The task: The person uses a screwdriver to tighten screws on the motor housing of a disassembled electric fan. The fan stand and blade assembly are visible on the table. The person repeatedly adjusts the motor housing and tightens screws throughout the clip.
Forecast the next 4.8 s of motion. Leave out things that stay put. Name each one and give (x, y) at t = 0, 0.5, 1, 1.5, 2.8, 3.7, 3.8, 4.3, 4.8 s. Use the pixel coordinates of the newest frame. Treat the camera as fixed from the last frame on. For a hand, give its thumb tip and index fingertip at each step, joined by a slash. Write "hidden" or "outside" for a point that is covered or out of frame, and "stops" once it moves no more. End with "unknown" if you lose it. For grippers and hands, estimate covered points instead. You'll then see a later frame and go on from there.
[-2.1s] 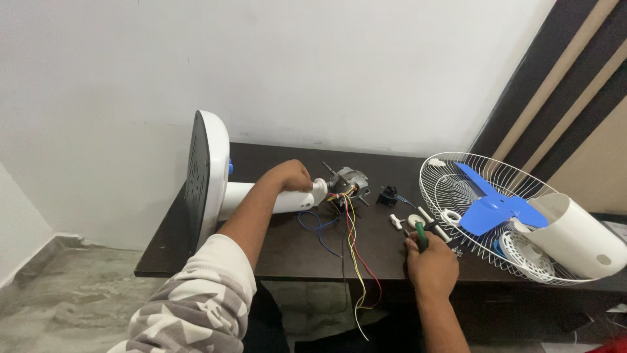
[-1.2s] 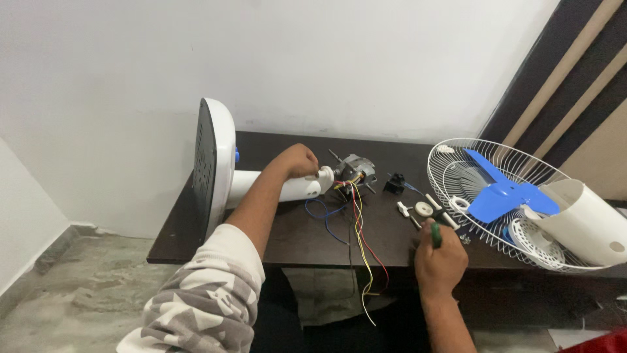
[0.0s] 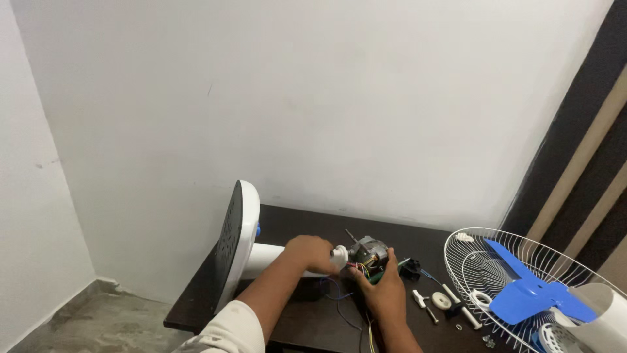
green-handled screwdriver: (375, 277) (381, 273) (384, 273) (385, 275) (389, 281) (391, 280) (391, 281) (393, 279) (392, 274)
white fan stand with base: (255, 258) (238, 245) (276, 210) (318, 201) (351, 207) (332, 198) stops
left hand: (332, 272)/(324, 259) (308, 291)/(301, 267) (310, 268)/(310, 267) (304, 253)/(319, 245) (308, 262)/(321, 234) (307, 256)/(312, 237) (308, 257)/(311, 238) (332, 251)/(328, 241) (369, 270)/(367, 243)
right hand: (352, 270)/(396, 250) (360, 267)/(398, 249) (367, 273)/(396, 249) (370, 279)/(395, 250) (374, 282)/(393, 251) (374, 285)/(391, 249) (373, 284)/(390, 247) (376, 269)/(388, 254) (381, 264)/(386, 254)

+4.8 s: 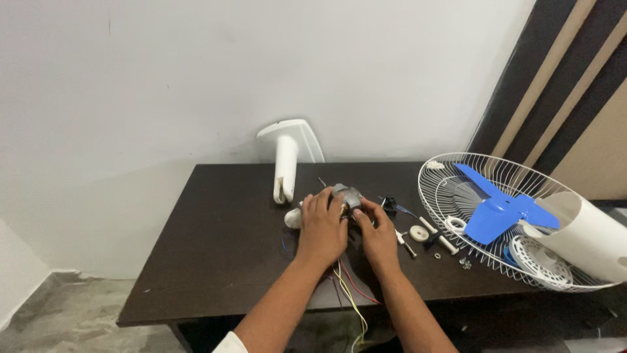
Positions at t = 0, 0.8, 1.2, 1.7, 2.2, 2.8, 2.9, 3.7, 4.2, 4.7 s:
green-handled screwdriver: (369, 219) (367, 212) (372, 204) (361, 201) (369, 220) (366, 220) stops
metal fan motor with wires: (344, 202) (326, 215) (324, 211) (323, 212) (324, 212) (323, 212) stops
left hand: (347, 221)/(340, 193) (318, 234)/(317, 226) (348, 225)/(323, 191) (343, 220)/(319, 191) (342, 221)/(320, 193) (340, 221)/(318, 197) (340, 221)/(319, 197) (339, 220)/(316, 194) (339, 222)/(317, 199) (340, 226)/(315, 197)
right hand: (358, 211)/(361, 200) (353, 233)/(344, 213) (361, 215)/(380, 185) (363, 203)/(362, 202) (361, 213)/(361, 212) (359, 216)/(357, 217) stops

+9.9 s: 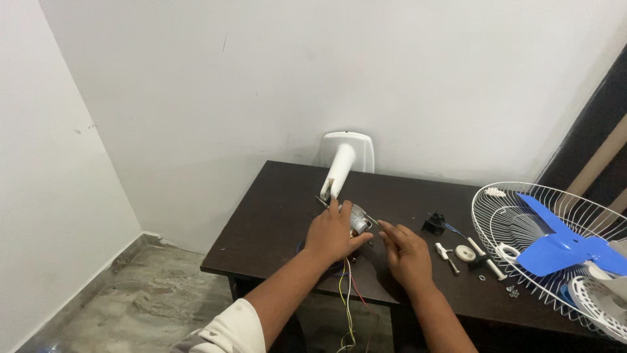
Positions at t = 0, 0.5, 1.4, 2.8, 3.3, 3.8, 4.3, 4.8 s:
right hand: (381, 234)/(380, 221) (383, 229)/(384, 227) (380, 228)/(383, 226) (378, 230)/(383, 235) (381, 228)/(384, 227) (378, 228)/(382, 222) (384, 225)/(386, 223) (385, 220)/(391, 218)

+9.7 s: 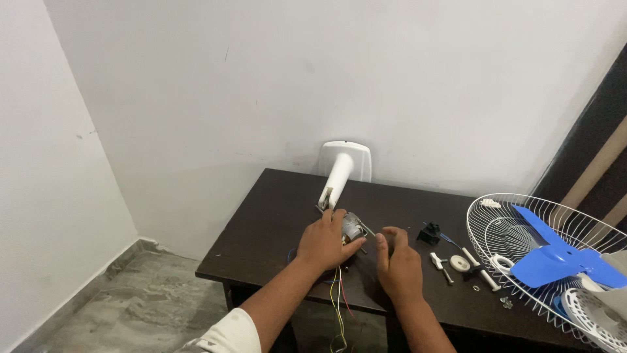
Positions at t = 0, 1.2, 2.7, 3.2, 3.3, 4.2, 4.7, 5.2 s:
green-handled screwdriver: (375, 235) (374, 233) (379, 239) (390, 235) (388, 236) (388, 244) (390, 242) (384, 245)
right hand: (379, 236)/(386, 232) (374, 242)/(380, 236) (381, 241)/(384, 237) (386, 242)/(384, 239) (384, 239)/(383, 237) (391, 240)/(385, 240) (394, 239)/(387, 239) (385, 243)/(382, 247)

